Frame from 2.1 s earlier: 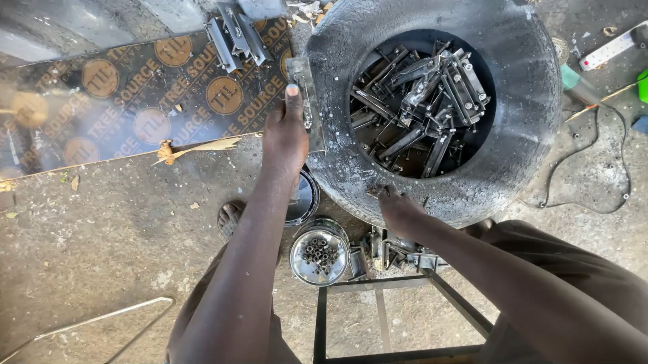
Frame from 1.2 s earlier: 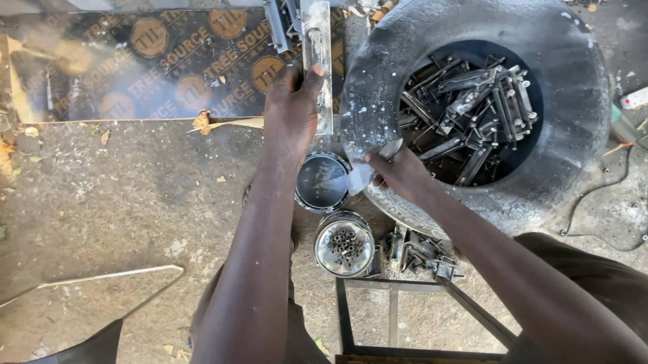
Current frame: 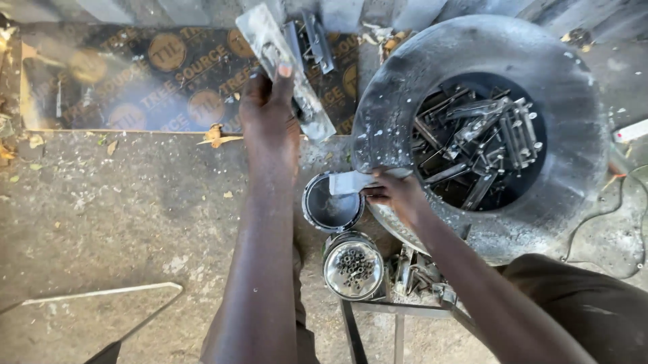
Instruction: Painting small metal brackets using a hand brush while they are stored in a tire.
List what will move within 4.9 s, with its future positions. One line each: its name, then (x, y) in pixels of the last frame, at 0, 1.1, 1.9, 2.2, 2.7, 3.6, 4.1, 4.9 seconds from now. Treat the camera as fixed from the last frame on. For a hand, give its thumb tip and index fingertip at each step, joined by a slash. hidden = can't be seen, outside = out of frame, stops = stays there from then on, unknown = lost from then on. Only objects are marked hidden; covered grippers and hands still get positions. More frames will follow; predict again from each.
paint brush coated in gray paint: (367, 179) (530, 198) (542, 175) (562, 165) (579, 149) (611, 125) (570, 133) (595, 130)
metal angle bracket with handle and bolts: (287, 73) (446, 132) (456, 140) (466, 153) (473, 157) (488, 154) (482, 149) (495, 136)
left hand: (290, 74)/(292, 64) (438, 102)/(446, 116) (450, 110)/(454, 125) (461, 122)/(465, 138) (485, 119)/(460, 138) (488, 102)/(479, 140) (444, 102)/(480, 130) (447, 107)/(489, 124)
right hand: (376, 173)/(370, 171) (526, 212)/(519, 197) (544, 192)/(530, 177) (547, 173)/(559, 143) (596, 147)/(573, 141) (620, 126)/(605, 119) (591, 126)/(572, 123) (597, 129)/(597, 121)

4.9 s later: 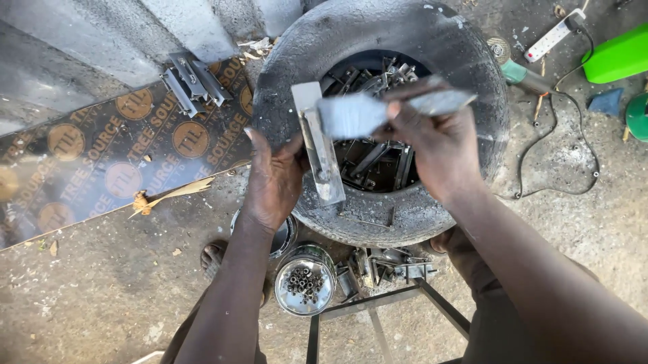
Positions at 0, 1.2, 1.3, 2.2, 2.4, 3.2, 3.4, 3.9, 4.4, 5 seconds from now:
paint brush coated in gray paint: (393, 111) (408, 104) (386, 119) (356, 180) (330, 185) (270, 216) (270, 218) (280, 214) (272, 162) (253, 184)
metal angle bracket with handle and bolts: (318, 144) (335, 156) (333, 152) (282, 134) (203, 144) (73, 184) (70, 181) (75, 163) (172, 138) (171, 130)
left hand: (248, 138)/(314, 131) (282, 144)/(325, 143) (278, 144)/(324, 139) (205, 143)/(266, 132) (116, 167)/(190, 119) outside outside/(8, 155) outside/(79, 142) (93, 170)/(174, 133) (87, 168)/(174, 123)
right hand: (395, 109)/(390, 103) (404, 105)/(405, 92) (380, 121)/(381, 110) (349, 180)/(346, 182) (321, 185)/(321, 180) (265, 223)/(267, 212) (268, 222)/(268, 214) (279, 218)/(280, 212) (277, 165)/(283, 147) (263, 183)/(251, 177)

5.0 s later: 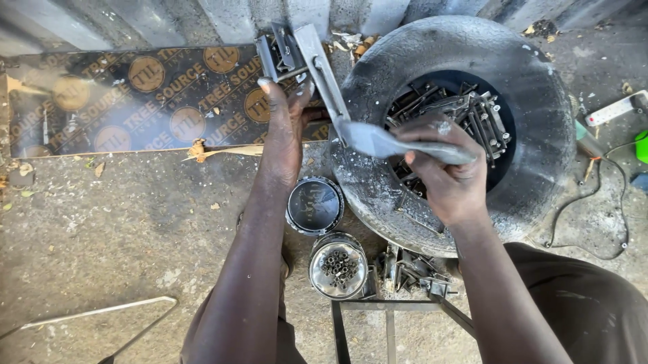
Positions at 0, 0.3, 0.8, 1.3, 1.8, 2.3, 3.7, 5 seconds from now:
paint brush coated in gray paint: (403, 146) (418, 135) (426, 143) (449, 88) (481, 49) (442, 109) (474, 145) (513, 89)
metal angle bracket with handle and bolts: (323, 83) (326, 79) (330, 75) (371, 106) (379, 112) (375, 99) (355, 78) (400, 154)
left hand: (262, 91)/(312, 80) (264, 93)/(315, 76) (271, 91)/(317, 71) (320, 100)/(358, 94) (323, 99)/(370, 105) (345, 99)/(351, 98) (273, 82)/(350, 61) (349, 99)/(404, 135)
right hand: (411, 148)/(407, 138) (435, 136)/(436, 129) (445, 150)/(444, 141) (453, 84)/(450, 74) (476, 47)/(486, 34) (440, 112)/(445, 99) (499, 152)/(503, 143) (524, 80)/(526, 81)

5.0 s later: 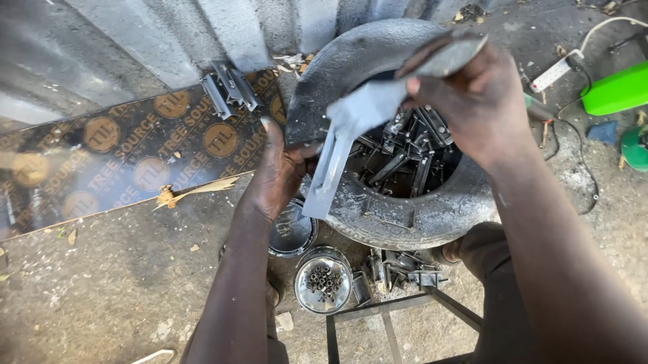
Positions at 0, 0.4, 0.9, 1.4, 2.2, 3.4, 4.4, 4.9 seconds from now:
paint brush coated in gray paint: (403, 89) (442, 59) (398, 183) (421, 154) (485, 102) (421, 164) (452, 142) (521, 133)
metal angle bracket with handle and bolts: (330, 165) (340, 143) (339, 121) (346, 114) (366, 140) (375, 138) (386, 176) (390, 186)
left hand: (261, 126)/(335, 145) (264, 122)/(329, 131) (267, 104)/(333, 102) (278, 107)/(342, 90) (302, 113)/(375, 120) (311, 121)/(369, 127) (365, 165)/(354, 173) (373, 169)/(365, 177)
right hand: (410, 79)/(411, 80) (430, 59)/(441, 52) (401, 187)/(392, 176) (420, 172)/(425, 160) (498, 109)/(496, 101) (397, 150)/(394, 150) (466, 136)/(471, 138) (508, 132)/(523, 143)

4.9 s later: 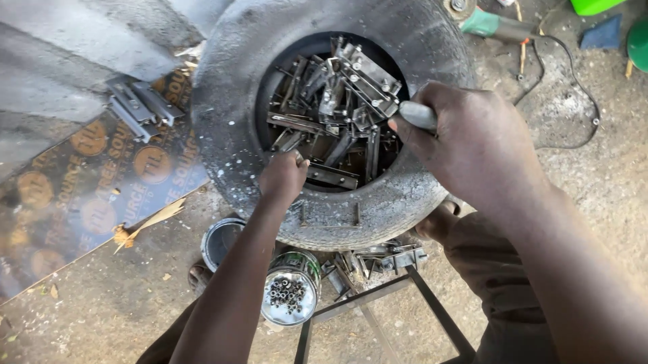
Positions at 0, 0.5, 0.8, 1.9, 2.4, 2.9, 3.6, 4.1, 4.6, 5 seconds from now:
paint brush coated in gray paint: (415, 115) (446, 98) (400, 102) (240, 242) (240, 230) (224, 232) (236, 218) (235, 201) (230, 198) (225, 195)
metal angle bracket with handle and bolts: (331, 176) (339, 169) (293, 152) (136, 289) (149, 282) (141, 254) (203, 250) (193, 208) (172, 204) (169, 203)
left hand: (307, 162)/(300, 173) (327, 172)/(323, 176) (284, 159)/(281, 162) (130, 289)/(142, 285) (135, 283)/(151, 281) (140, 269)/(149, 256) (199, 246)/(196, 242) (206, 224)/(209, 217) (193, 210)/(197, 203) (192, 212)/(197, 201)
right hand: (397, 120)/(421, 128) (421, 104)/(444, 118) (366, 105)/(401, 130) (238, 247)/(237, 240) (237, 230)/(252, 240) (218, 243)/(233, 223) (234, 215)/(241, 216) (240, 206)/(238, 198) (239, 205)/(225, 198) (228, 202)/(220, 195)

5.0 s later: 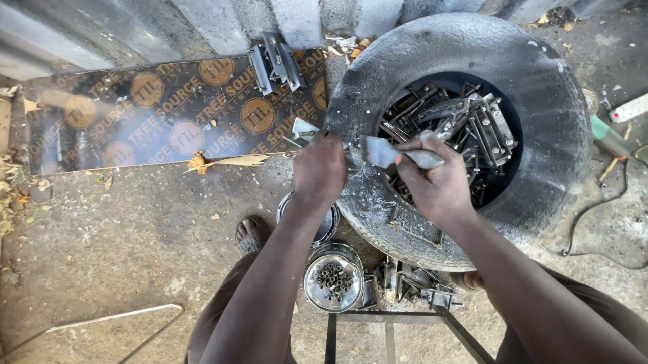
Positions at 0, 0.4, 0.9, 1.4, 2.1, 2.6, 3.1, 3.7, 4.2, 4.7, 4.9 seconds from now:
paint brush coated in gray paint: (401, 156) (429, 143) (428, 145) (434, 141) (459, 136) (470, 117) (440, 144) (401, 146) (414, 151) (439, 127) (432, 130)
metal angle bracket with handle and bolts: (327, 144) (346, 179) (345, 191) (342, 168) (364, 137) (364, 138) (353, 153) (358, 144) (358, 148) (353, 135) (357, 133)
left hand: (334, 161)/(339, 153) (341, 185)/(338, 179) (335, 192)/(332, 186) (332, 169)/(330, 165) (343, 139)/(343, 143) (347, 140)/(343, 142) (339, 150)/(349, 145) (346, 147)/(354, 140) (335, 138)/(342, 137) (333, 129)/(334, 132) (332, 125)/(335, 129)
right hand: (399, 162)/(397, 154) (438, 126)/(439, 138) (432, 134)/(434, 144) (440, 135)/(436, 140) (476, 123)/(472, 127) (480, 116)/(478, 112) (448, 132)/(445, 140) (406, 142)/(402, 136) (416, 150)/(415, 146) (444, 130)/(439, 122) (438, 136)/(434, 127)

